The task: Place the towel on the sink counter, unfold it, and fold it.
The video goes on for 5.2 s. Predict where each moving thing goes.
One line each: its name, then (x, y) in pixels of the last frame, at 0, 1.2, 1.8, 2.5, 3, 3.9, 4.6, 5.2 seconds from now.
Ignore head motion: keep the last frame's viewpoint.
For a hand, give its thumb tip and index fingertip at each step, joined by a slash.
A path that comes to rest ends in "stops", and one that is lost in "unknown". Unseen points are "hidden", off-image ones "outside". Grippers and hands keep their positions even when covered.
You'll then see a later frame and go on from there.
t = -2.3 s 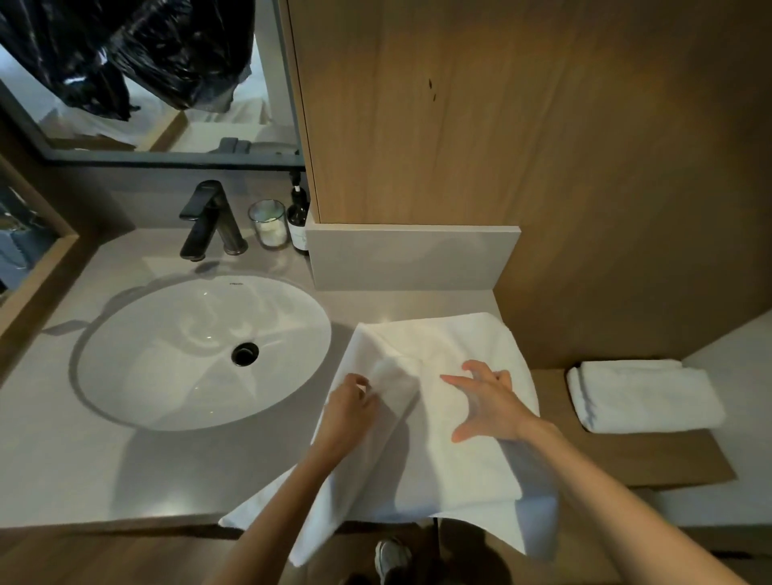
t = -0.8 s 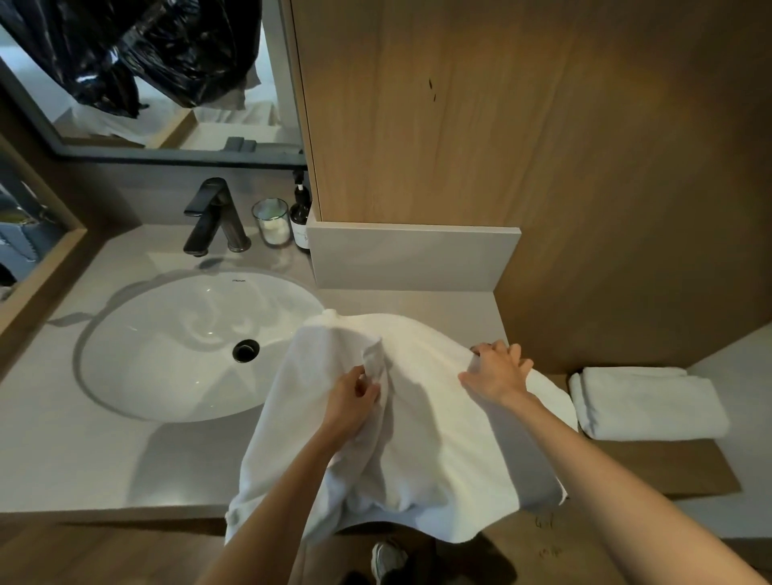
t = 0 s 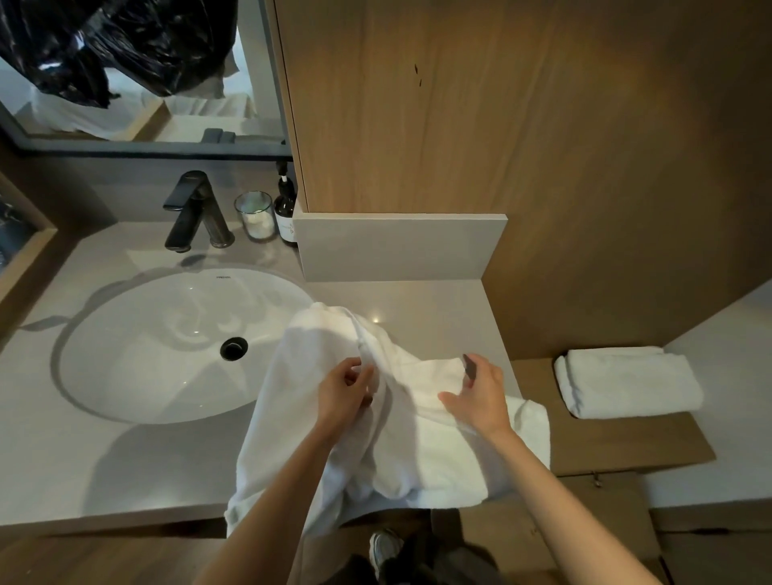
white hand towel: (384, 422) (379, 451) (435, 519) outside outside (515, 578) (409, 443) (401, 398)
left hand: (369, 364)/(373, 370) (397, 381)/(397, 376) (493, 463)/(489, 437) outside/(675, 557) outside/(594, 521) (300, 549)/(311, 513) (267, 338)/(278, 310) (293, 298)/(305, 286)
right hand: (440, 397)/(463, 360) (412, 360)/(414, 365) (509, 439)/(493, 441) (684, 551)/(644, 534) outside/(760, 573) (680, 497)/(647, 480) (542, 329)/(537, 323) (499, 300)/(492, 305)

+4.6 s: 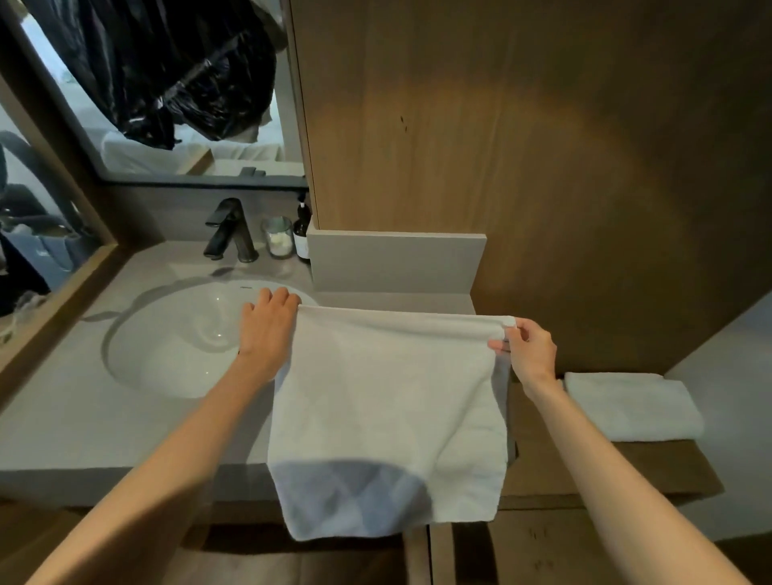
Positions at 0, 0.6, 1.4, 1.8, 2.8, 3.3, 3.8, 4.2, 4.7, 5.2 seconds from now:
white hand towel: (392, 416) (392, 390) (394, 370) (396, 382) (399, 380) (399, 381) (396, 380) (392, 381) (390, 383) (398, 382)
left hand: (278, 324)/(289, 302) (303, 302)/(314, 293) (316, 297)/(318, 285) (373, 363)/(376, 346) (384, 412)/(383, 376) (355, 412)/(355, 382) (325, 420)/(324, 388) (327, 424)/(324, 388) (326, 424)/(325, 395) (358, 372)/(359, 345)
right hand: (509, 324)/(506, 321) (482, 308)/(476, 313) (469, 300)/(467, 292) (474, 354)/(469, 344) (516, 455)/(524, 448) (387, 416)/(385, 390) (451, 416)/(458, 386) (396, 431)/(395, 400) (478, 434)/(495, 413) (380, 376)/(376, 350)

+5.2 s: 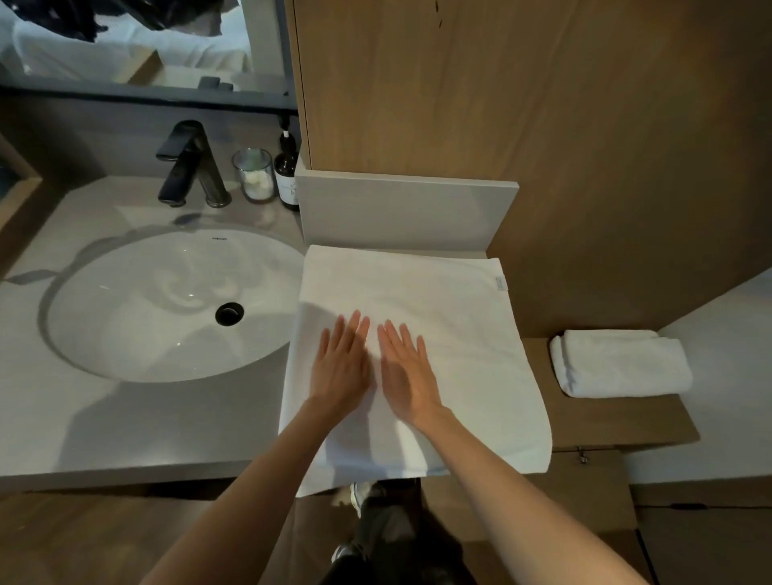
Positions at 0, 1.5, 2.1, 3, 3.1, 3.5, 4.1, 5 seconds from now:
white hand towel: (410, 359) (414, 360) (411, 351) (409, 356) (408, 358) (413, 373) (389, 382) (412, 351)
left hand: (364, 350)/(363, 316) (380, 305)/(374, 278) (393, 280)/(389, 258) (344, 302)/(342, 275) (336, 326)/(340, 302) (316, 378)/(334, 363) (370, 478)/(382, 451) (390, 330)/(390, 305)
right hand: (388, 353)/(383, 321) (465, 293)/(469, 271) (405, 285)/(399, 265) (447, 308)/(441, 291) (438, 335)/(431, 318) (436, 398)/(430, 373) (430, 375)/(420, 363) (413, 327)/(400, 307)

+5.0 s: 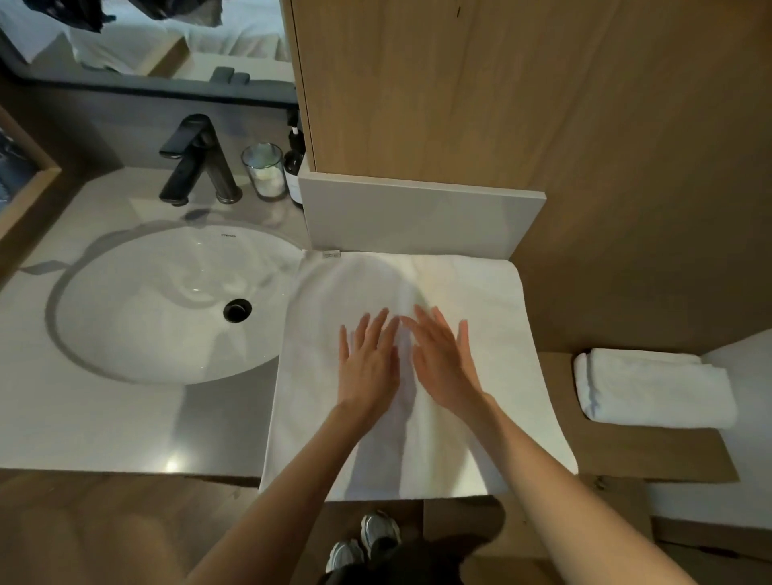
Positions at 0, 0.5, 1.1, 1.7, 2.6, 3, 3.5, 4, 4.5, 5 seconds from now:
white hand towel: (413, 372) (412, 370) (415, 374) (408, 377) (392, 365) (396, 340) (396, 345) (395, 343) (394, 344) (390, 361)
left hand: (390, 348)/(393, 320) (365, 356)/(360, 320) (384, 513)/(387, 438) (270, 474)/(323, 450) (246, 357)/(250, 365) (264, 325)/(264, 323) (263, 336)/(259, 332) (395, 367)/(389, 327) (340, 381)/(338, 339) (330, 417)/(317, 355)
right hand: (416, 346)/(405, 322) (487, 358)/(487, 328) (447, 509)/(438, 442) (537, 494)/(497, 451) (548, 393)/(548, 389) (529, 349)/(524, 347) (517, 365)/(523, 362) (371, 395)/(390, 341) (439, 392)/(444, 352) (446, 438)/(458, 378)

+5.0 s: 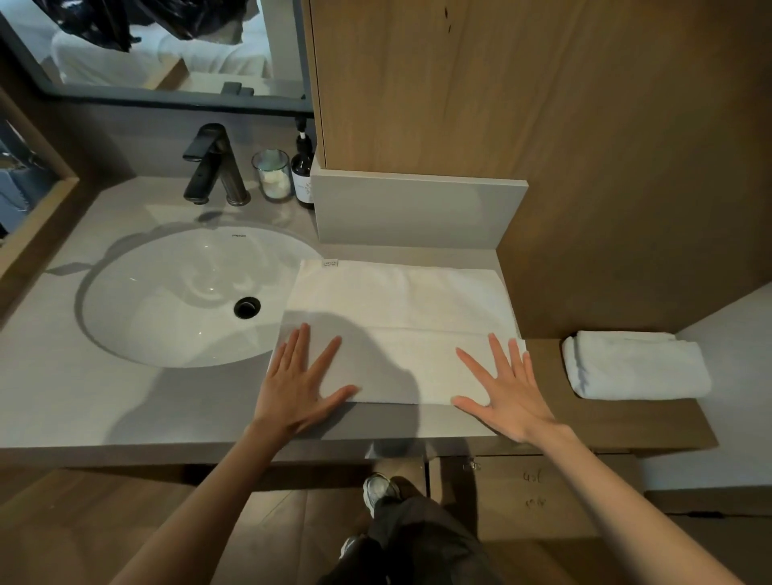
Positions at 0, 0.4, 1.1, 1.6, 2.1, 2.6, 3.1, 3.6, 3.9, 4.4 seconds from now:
white hand towel: (402, 332) (399, 368) (403, 358) (405, 334) (403, 335) (399, 326) (401, 332) stops
left hand: (352, 383)/(335, 332) (332, 463)/(329, 383) (283, 357)/(271, 368) (291, 300)/(283, 311) (294, 300)/(284, 308) (284, 299)/(277, 310) (288, 301)/(281, 310) (335, 308)/(329, 286) (390, 319)/(384, 291) (336, 328)/(322, 297)
right hand: (455, 396)/(462, 346) (468, 451)/(466, 385) (537, 365)/(535, 365) (523, 315)/(522, 319) (512, 315)/(518, 321) (506, 304)/(508, 310) (509, 316)/(514, 318) (455, 316)/(454, 292) (408, 322)/(408, 298) (460, 329)/(468, 302)

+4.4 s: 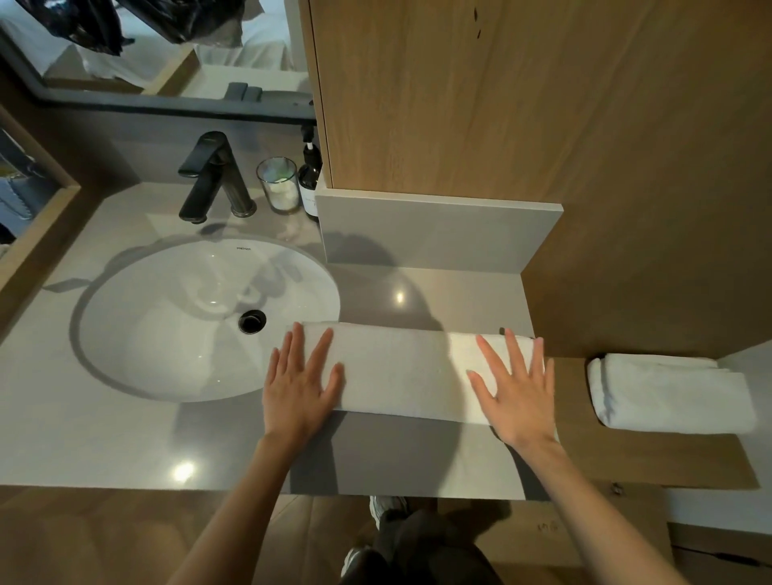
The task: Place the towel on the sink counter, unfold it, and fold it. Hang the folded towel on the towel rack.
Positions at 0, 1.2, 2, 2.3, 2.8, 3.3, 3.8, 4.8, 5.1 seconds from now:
white hand towel: (410, 374) (412, 373) (533, 437) outside hidden hidden hidden hidden hidden
left hand: (338, 365)/(325, 328) (307, 309)/(299, 326) (559, 233)/(494, 227) unknown
right hand: (475, 371)/(486, 337) (386, 340)/(414, 340) (543, 363)/(545, 330) unknown

